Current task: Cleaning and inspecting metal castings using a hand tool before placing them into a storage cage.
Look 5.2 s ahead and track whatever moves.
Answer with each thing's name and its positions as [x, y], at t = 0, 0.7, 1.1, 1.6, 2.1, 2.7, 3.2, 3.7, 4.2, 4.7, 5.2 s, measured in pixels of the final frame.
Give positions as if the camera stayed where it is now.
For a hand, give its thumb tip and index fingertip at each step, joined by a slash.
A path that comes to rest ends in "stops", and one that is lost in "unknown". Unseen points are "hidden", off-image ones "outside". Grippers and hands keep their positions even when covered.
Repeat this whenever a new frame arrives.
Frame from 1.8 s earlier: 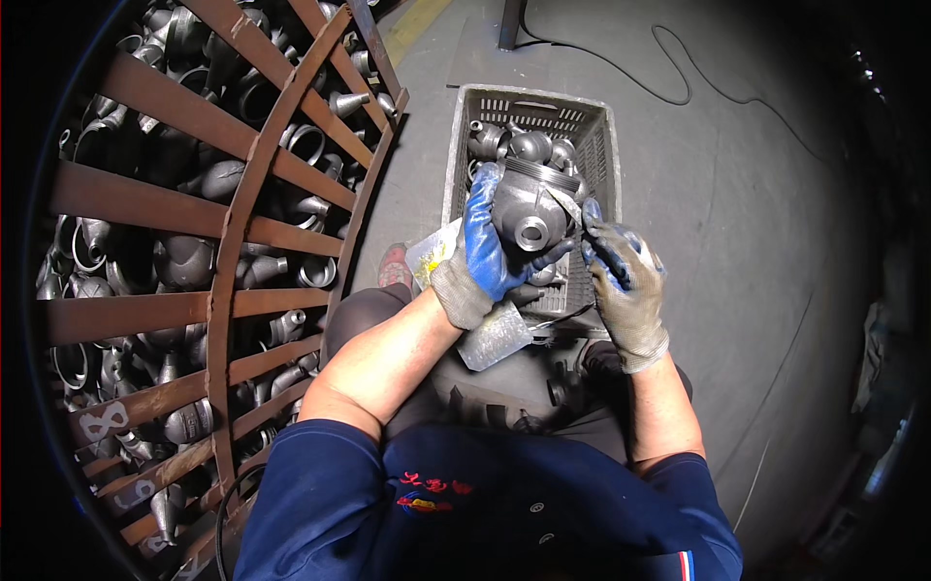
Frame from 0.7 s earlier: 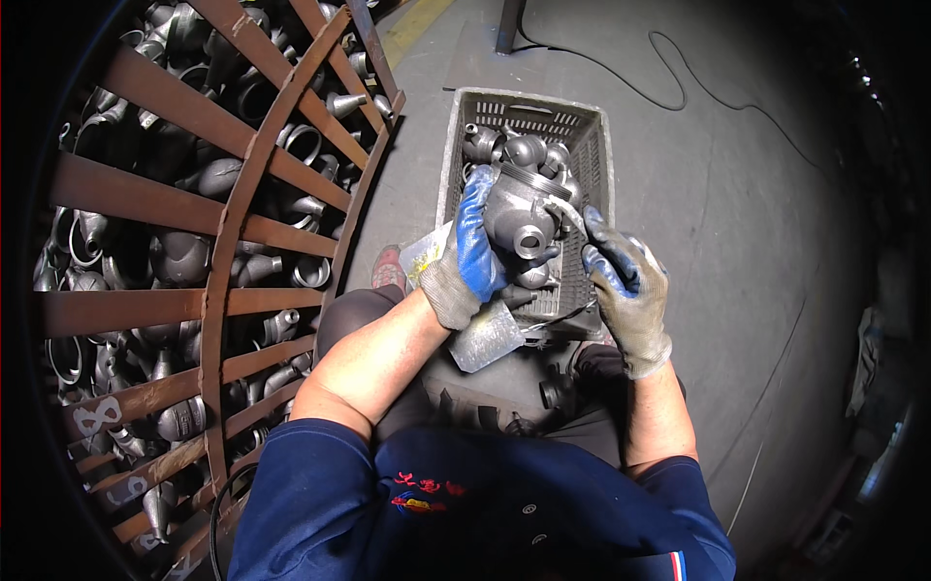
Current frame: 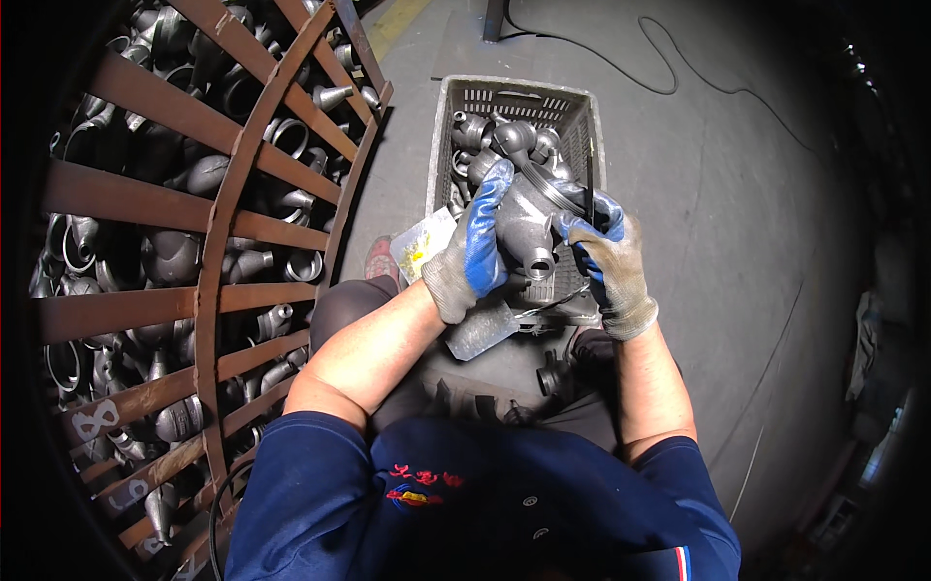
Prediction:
grey metal casting with threaded rim: [532, 221] [529, 206] [518, 189] [518, 191] [517, 193] [517, 193] [521, 199] [514, 193] [516, 195] [520, 199] [509, 193]
flat pointed metal scraper blade: [589, 193] [616, 193] [600, 242] [562, 224] [560, 229] [576, 227] [570, 231] [572, 221] [565, 220] [570, 230] [563, 218]
left hand: [502, 159]/[560, 165] [495, 153]/[553, 155] [475, 138]/[532, 137] [477, 142]/[535, 138] [483, 145]/[532, 141] [479, 144]/[533, 142] [485, 146]/[541, 145] [475, 142]/[532, 144] [476, 142]/[532, 144] [487, 142]/[538, 142] [474, 146]/[529, 141]
right hand: [565, 219]/[561, 192] [574, 214]/[588, 181] [611, 236]/[601, 203] [570, 254]/[569, 218] [572, 252]/[573, 217] [590, 251]/[595, 229] [583, 251]/[583, 223] [592, 262]/[587, 220] [596, 266]/[580, 218] [589, 254]/[580, 221] [589, 257]/[584, 216]

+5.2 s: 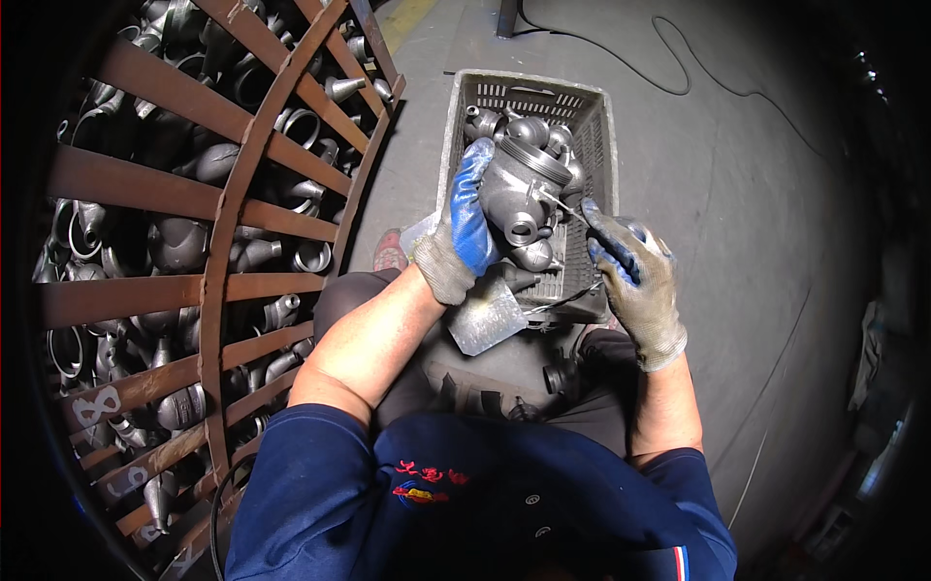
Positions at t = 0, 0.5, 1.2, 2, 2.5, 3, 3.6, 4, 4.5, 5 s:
grey metal casting with threaded rim: [521, 187] [524, 190] [538, 211] [542, 209] [545, 212] [541, 206] [528, 189] [546, 179] [562, 183] [565, 186]
flat pointed metal scraper blade: [575, 214] [577, 220] [585, 193] [605, 195] [597, 191] [604, 187] [638, 204] [645, 205] [657, 200] [664, 201]
left hand: [486, 139]/[542, 136] [494, 137]/[547, 136] [510, 151]/[565, 158] [529, 157]/[572, 156] [528, 163]/[570, 157] [522, 156]/[570, 154] [497, 140]/[547, 137] [493, 138]/[510, 125] [510, 149]/[521, 142] [515, 160]/[519, 157]
right hand: [599, 254]/[595, 212] [609, 258]/[596, 219] [557, 234]/[565, 189] [569, 228]/[572, 199] [563, 230]/[568, 202] [572, 228]/[570, 189] [598, 218]/[597, 195] [602, 230]/[598, 205] [627, 220]/[612, 200] [641, 213]/[618, 201]

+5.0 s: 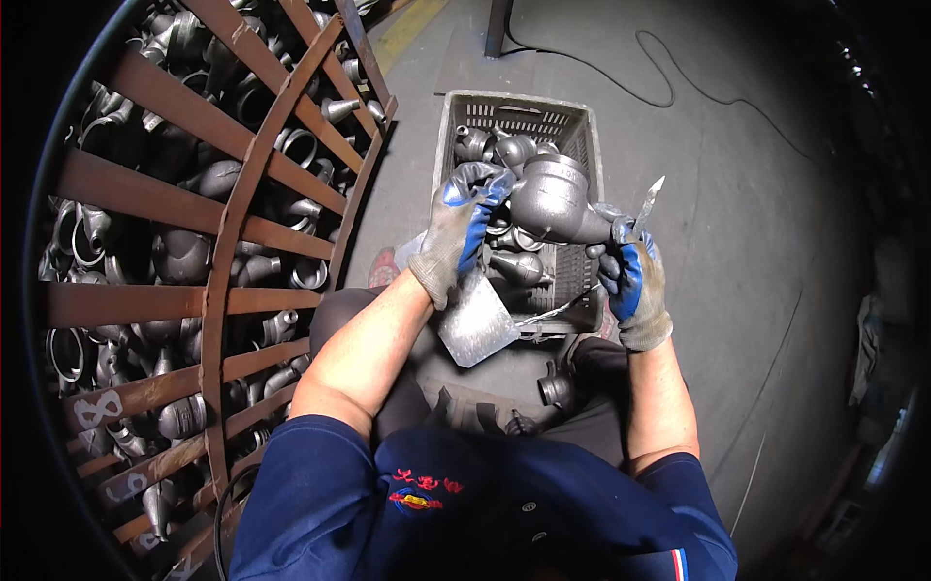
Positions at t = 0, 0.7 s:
right hand: [625, 223]/[602, 213] [636, 212]/[615, 227]

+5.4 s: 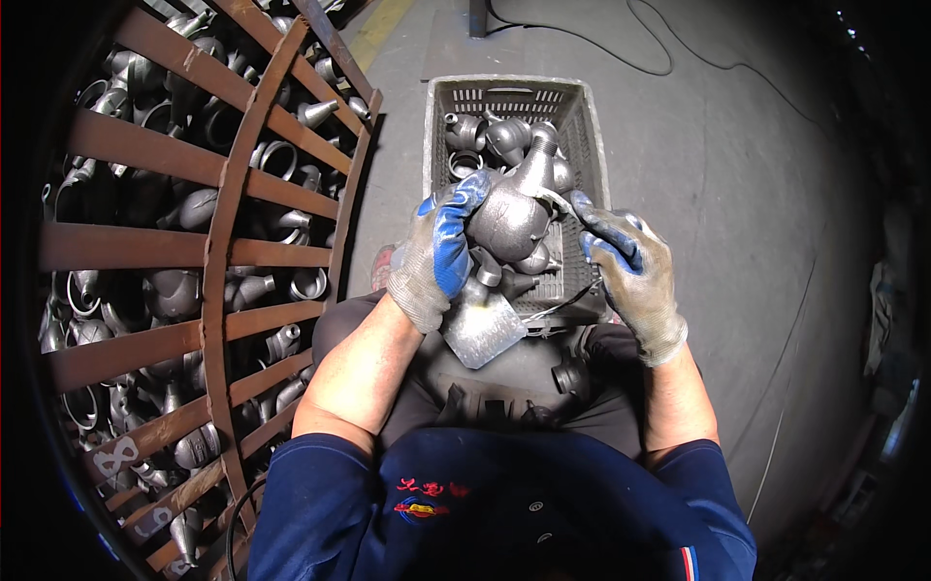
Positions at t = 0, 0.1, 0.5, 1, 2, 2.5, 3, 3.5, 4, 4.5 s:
grey metal casting with threaded rim: [515, 212] [517, 212] [509, 213] [507, 213] [510, 214] [511, 212] [507, 211] [457, 163] [452, 173] [447, 167]
flat pointed metal scraper blade: [573, 212] [565, 211] [573, 212] [562, 226] [574, 211] [571, 224] [556, 239] [527, 274] [512, 304] [512, 305]
left hand: [479, 180]/[509, 180] [480, 181]/[512, 182] [471, 181]/[507, 180] [473, 185]/[504, 185] [472, 182]/[504, 184] [476, 183]/[505, 183] [465, 180]/[500, 182] [418, 146]/[451, 129] [419, 162]/[451, 142] [447, 155]/[471, 133]
right hand: [591, 245]/[586, 218] [590, 246]/[584, 218] [600, 251]/[592, 216] [593, 260]/[579, 227] [599, 249]/[592, 221] [594, 257]/[584, 227] [590, 276]/[575, 249] [555, 289]/[539, 270] [531, 311]/[517, 298] [535, 306]/[516, 302]

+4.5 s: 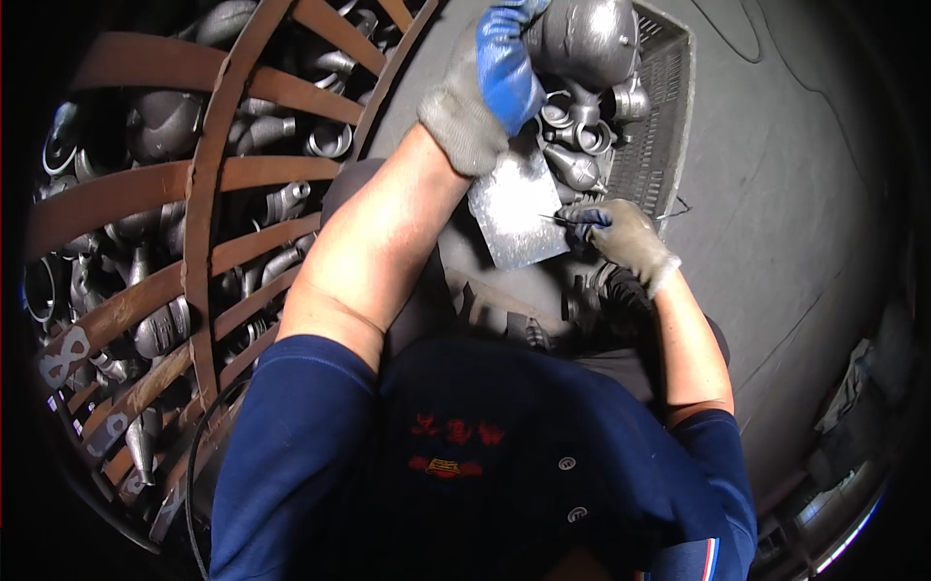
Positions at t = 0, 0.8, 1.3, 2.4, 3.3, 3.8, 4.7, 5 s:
grey metal casting with threaded rim: [586, 41] [622, 121] [616, 121] [620, 122] [610, 124] [609, 122] [609, 116] [603, 115]
flat pointed metal scraper blade: [563, 218] [668, 156] [662, 164] [674, 161] [659, 159] [646, 165] stops
left hand: [597, 27]/[619, 21] [601, 70]/[631, 88] [599, 76]/[622, 95] [605, 77]/[605, 84] [595, 78]/[616, 91] [595, 77]/[612, 95] [584, 70]/[612, 86] [579, 71]/[605, 90]
right hand: [587, 226]/[567, 216] [680, 199]/[682, 160] [685, 218]/[685, 179] [691, 203]/[688, 164] [671, 216]/[679, 171] [668, 222]/[669, 183] [670, 212]/[673, 173] [665, 220]/[664, 177]

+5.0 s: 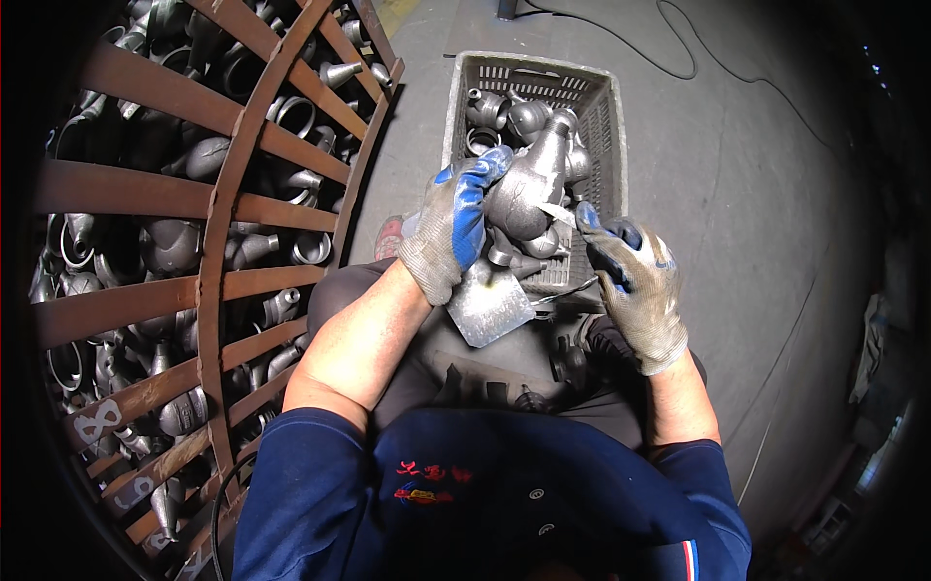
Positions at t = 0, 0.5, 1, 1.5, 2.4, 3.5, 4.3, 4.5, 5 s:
grey metal casting with threaded rim: [525, 190] [527, 190] [527, 187] [531, 186] [535, 191] [536, 206] [543, 203] [550, 210] [538, 203]
flat pointed metal scraper blade: [575, 221] [568, 230] [577, 216] [584, 217] [589, 216] [586, 223] [650, 209] [625, 194] [624, 219]
left hand: [495, 157]/[525, 165] [495, 155]/[526, 164] [497, 159]/[521, 166] [505, 156]/[520, 155] [509, 183]/[521, 159] [509, 165]/[540, 168] [512, 164]/[541, 167] [529, 176]/[551, 175] [513, 160]/[547, 159]
right hand: [604, 268]/[590, 231] [598, 263]/[591, 234] [600, 261]/[592, 229] [611, 253]/[601, 221] [610, 254]/[602, 216] [578, 248]/[569, 203] [602, 212]/[610, 179] [589, 209]/[604, 175] [585, 215]/[585, 182]

